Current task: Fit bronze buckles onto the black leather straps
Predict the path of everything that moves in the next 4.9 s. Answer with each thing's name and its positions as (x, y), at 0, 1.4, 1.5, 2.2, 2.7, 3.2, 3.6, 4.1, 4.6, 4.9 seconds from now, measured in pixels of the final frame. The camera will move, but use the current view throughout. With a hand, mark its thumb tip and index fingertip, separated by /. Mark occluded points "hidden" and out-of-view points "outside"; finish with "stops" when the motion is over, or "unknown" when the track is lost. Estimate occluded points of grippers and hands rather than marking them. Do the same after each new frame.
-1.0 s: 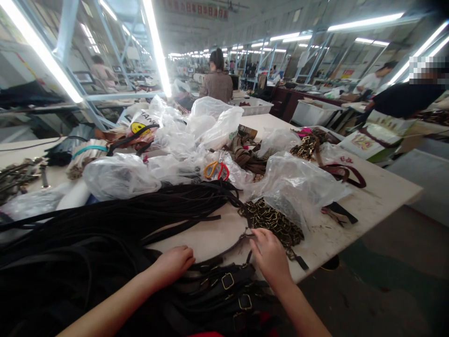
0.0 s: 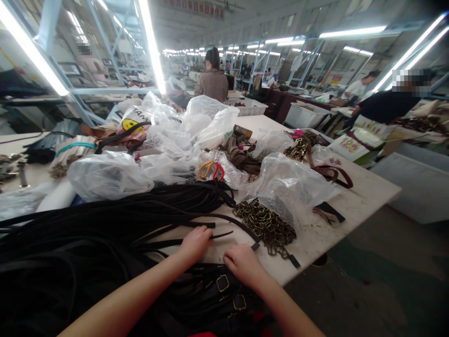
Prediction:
black leather strap: (216, 236) (222, 243) (222, 245) (219, 239) (218, 230) (221, 239) (221, 240) (209, 230) (203, 227) (203, 226)
bronze buckle: hidden hidden hidden (251, 209) (230, 226) (229, 236) (222, 238) (212, 236) (207, 233) (208, 233)
left hand: (209, 239)/(209, 239) (222, 246)/(218, 252) (222, 247)/(218, 253) (220, 242)/(217, 246) (216, 231)/(213, 237) (219, 241)/(216, 247) (216, 241)/(217, 241) (210, 234)/(212, 237) (204, 227)/(204, 232) (207, 228)/(204, 227)
right hand: (225, 257)/(227, 261) (251, 222)/(249, 222) (250, 221)/(249, 222) (251, 209)/(251, 213) (235, 226)/(234, 227) (232, 232)/(233, 234) (224, 240)/(225, 238) (215, 239)/(215, 237) (208, 234)/(210, 231) (207, 238)/(208, 230)

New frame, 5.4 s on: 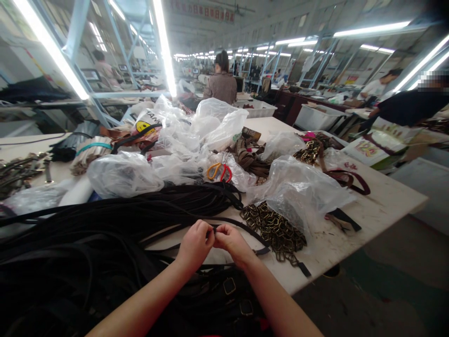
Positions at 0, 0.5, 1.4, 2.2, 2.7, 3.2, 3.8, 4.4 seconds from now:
black leather strap: (213, 229) (212, 232) (214, 255) (217, 265) (234, 252) stops
bronze buckle: (214, 233) (219, 230) (226, 246) hidden hidden hidden hidden hidden
black leather strap: hidden hidden (198, 226) (215, 235) (242, 240) (239, 213) (229, 216) (230, 220)
bronze buckle: hidden hidden hidden hidden hidden (250, 220) (242, 225) (237, 232)
left hand: (210, 232)/(212, 234) (217, 235)/(216, 229) (204, 259)/(203, 262) (209, 247)/(212, 243) (232, 252)/(237, 247) (233, 221)/(233, 220) (231, 225)/(231, 229) (233, 231)/(231, 235)
right hand: (213, 234)/(217, 233) (221, 231)/(221, 231) (244, 247)/(239, 241) (222, 261)/(224, 268) (250, 237)/(247, 236) (254, 223)/(254, 223) (244, 225)/(243, 228) (237, 236)/(235, 226)

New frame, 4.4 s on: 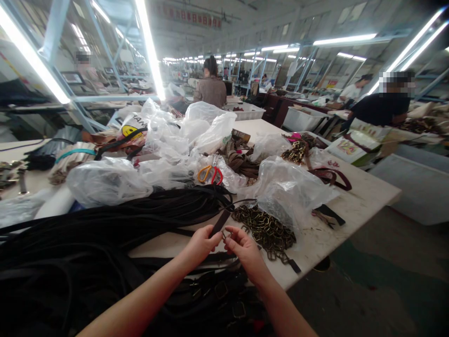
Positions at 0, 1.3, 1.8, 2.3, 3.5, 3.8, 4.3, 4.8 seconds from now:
black leather strap: (219, 224) (218, 225) (223, 223) (237, 239) (217, 238) (221, 242) (209, 257) (204, 267)
bronze buckle: (227, 235) (226, 240) (237, 230) (236, 235) (222, 239) (224, 241) hidden hidden
black leather strap: hidden hidden hidden hidden (182, 233) (182, 233) (182, 233) (190, 238)
left hand: (223, 234)/(222, 238) (223, 236)/(221, 241) (220, 229)/(221, 234) (227, 242)/(226, 248) (221, 243)/(219, 237) (223, 247)/(224, 238) (191, 257)/(188, 261) (191, 239)/(195, 238)
right hand: (226, 239)/(225, 229) (230, 242)/(223, 232) (240, 230)/(240, 230) (238, 239)/(236, 239) (222, 241)/(223, 242) (230, 238)/(231, 233) (243, 246)/(238, 240) (221, 264)/(221, 270)

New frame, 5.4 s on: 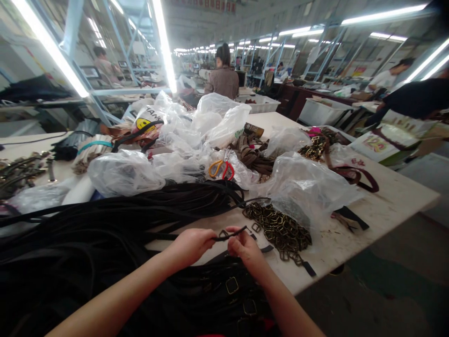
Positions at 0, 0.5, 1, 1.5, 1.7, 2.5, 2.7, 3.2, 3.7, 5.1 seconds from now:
black leather strap: (228, 236) (222, 241) (213, 225) (214, 227) (216, 231) (230, 236) (234, 241) (224, 242) (225, 235) (209, 242)
bronze buckle: (223, 235) (238, 240) (223, 235) (223, 232) (225, 233) (235, 226) (235, 229) (232, 234) (226, 232) (217, 232)
left hand: (211, 240)/(215, 241) (219, 243)/(217, 247) (214, 231)/(213, 232) (221, 233)/(217, 238) (223, 234)/(220, 236) (219, 234)/(215, 244) (217, 236)/(211, 245) (215, 238)/(215, 244) (222, 233)/(226, 223) (218, 238)/(216, 228)
right hand: (230, 238)/(229, 232) (238, 229)/(235, 225) (224, 233)/(227, 235) (229, 227)/(225, 236) (229, 232)/(225, 235) (237, 228)/(236, 228) (236, 230)/(235, 231) (232, 236)/(227, 236) (224, 231)/(228, 229) (222, 231)/(222, 230)

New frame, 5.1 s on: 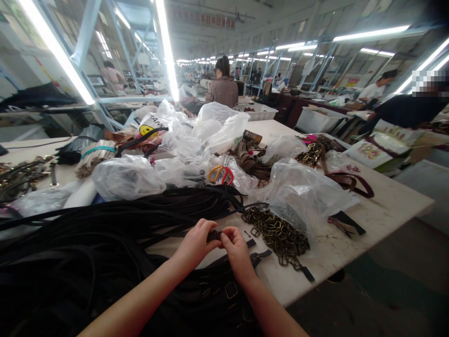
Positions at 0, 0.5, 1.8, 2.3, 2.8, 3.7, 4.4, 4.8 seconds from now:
black leather strap: hidden hidden (235, 241) (235, 233) (223, 225) (222, 233) (234, 234) (229, 238)
bronze buckle: hidden hidden (256, 232) (252, 234) (232, 238) (233, 232) (244, 231) (239, 235)
left hand: (218, 241)/(216, 231) (206, 253)/(204, 240) (223, 244)/(224, 247) (226, 235)/(226, 236) (230, 231)/(227, 237) (229, 238)/(225, 240) stops
right hand: (222, 234)/(223, 234) (244, 236)/(241, 229) (226, 258)/(222, 257) (258, 234)/(256, 236) (238, 244)/(235, 244) (234, 233)/(229, 228) (244, 230)/(242, 227) (240, 234)/(236, 233)

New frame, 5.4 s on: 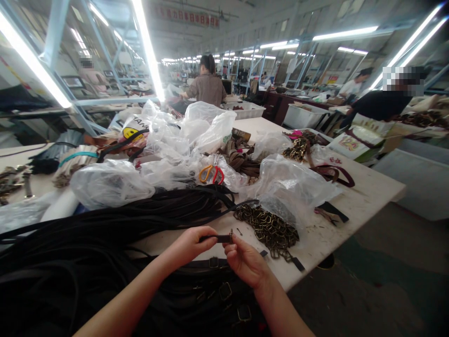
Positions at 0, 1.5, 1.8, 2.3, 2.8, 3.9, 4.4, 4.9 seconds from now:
black leather strap: (220, 239) (217, 240) (216, 234) (212, 236) (215, 241) (197, 269) (201, 267) hidden
bronze buckle: (231, 236) (222, 242) (217, 241) (214, 238) (219, 240) (213, 270) (212, 270) hidden
black leather strap: hidden hidden hidden hidden hidden hidden (194, 228) (216, 241)
left hand: (216, 240)/(219, 242) (219, 240)/(222, 241) (215, 235)/(214, 238) (209, 235)/(212, 233) (217, 245)/(219, 237) (179, 256)/(180, 256) (181, 234)/(184, 234) (199, 250)/(204, 247)
right hand: (231, 235)/(230, 236) (223, 234)/(223, 238) (220, 234)/(220, 238) (217, 235)/(217, 240) (221, 238)/(223, 234) (217, 260)/(216, 263) (218, 257)/(216, 260) (223, 239)/(222, 237)

